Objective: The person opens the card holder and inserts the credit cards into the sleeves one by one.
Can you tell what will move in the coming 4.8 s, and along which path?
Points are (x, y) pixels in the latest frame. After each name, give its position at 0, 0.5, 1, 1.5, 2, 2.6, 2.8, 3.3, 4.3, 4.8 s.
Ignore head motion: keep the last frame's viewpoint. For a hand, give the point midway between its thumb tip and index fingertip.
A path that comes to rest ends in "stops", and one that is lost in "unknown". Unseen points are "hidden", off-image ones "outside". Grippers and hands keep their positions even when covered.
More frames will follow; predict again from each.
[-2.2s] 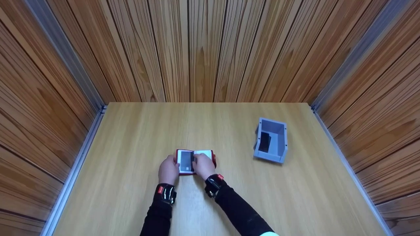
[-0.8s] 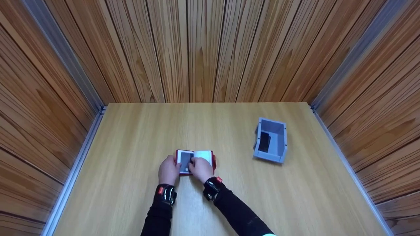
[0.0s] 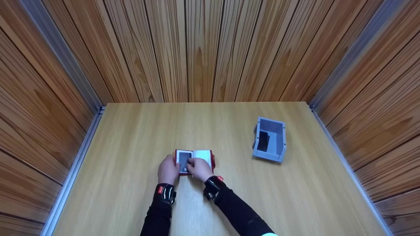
right hand: (191, 166) (203, 156) (208, 159) (207, 160) (204, 164) (201, 166) (201, 165) (206, 156) (194, 162) (193, 164)

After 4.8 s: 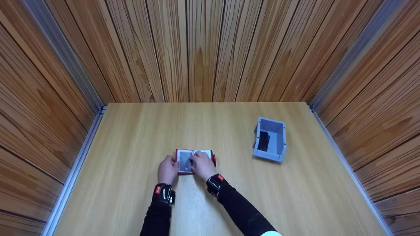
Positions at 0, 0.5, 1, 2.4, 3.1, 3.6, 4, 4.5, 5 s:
right hand: (194, 164) (194, 164) (194, 163) (242, 140) (270, 138) (267, 144) stops

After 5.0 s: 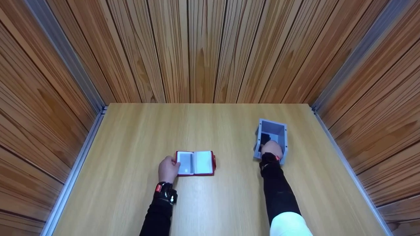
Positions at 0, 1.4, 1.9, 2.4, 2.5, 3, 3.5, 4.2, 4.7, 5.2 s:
black credit card: (264, 140) (265, 139) (266, 139) (273, 132) (272, 132) (234, 140) (206, 152) (198, 160) stops
right hand: (267, 147) (274, 142) (276, 143) (281, 136) (280, 135) (243, 141) (215, 152) (205, 158) stops

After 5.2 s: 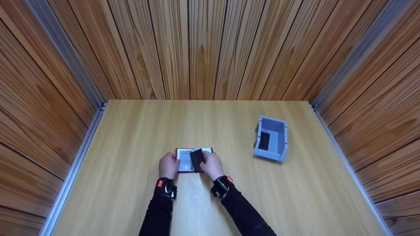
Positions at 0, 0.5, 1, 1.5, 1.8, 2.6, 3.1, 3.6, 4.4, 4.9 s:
black credit card: (198, 159) (196, 159) (197, 158) (198, 163) (197, 162) (195, 158) (192, 159) (188, 159) stops
right hand: (206, 158) (205, 157) (204, 156) (206, 158) (206, 158) (203, 155) (201, 156) (198, 157) (193, 160) (193, 160)

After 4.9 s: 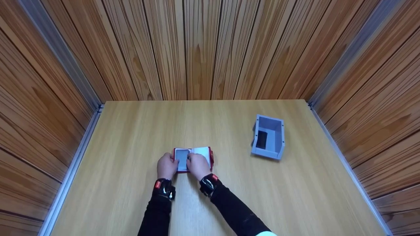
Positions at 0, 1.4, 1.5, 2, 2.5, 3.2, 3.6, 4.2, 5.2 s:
right hand: (191, 160) (205, 157) (205, 157) (205, 158) (201, 158) (195, 156) (192, 160) stops

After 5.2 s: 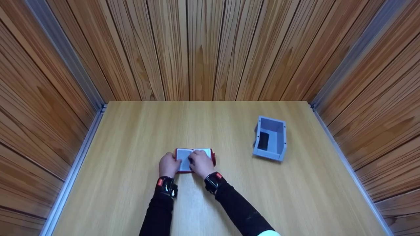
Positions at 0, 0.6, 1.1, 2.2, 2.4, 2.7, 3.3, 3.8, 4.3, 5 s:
right hand: (193, 162) (196, 159) (218, 144) (271, 139) (270, 141) (267, 144) (267, 144) (267, 143) (270, 141) (272, 137)

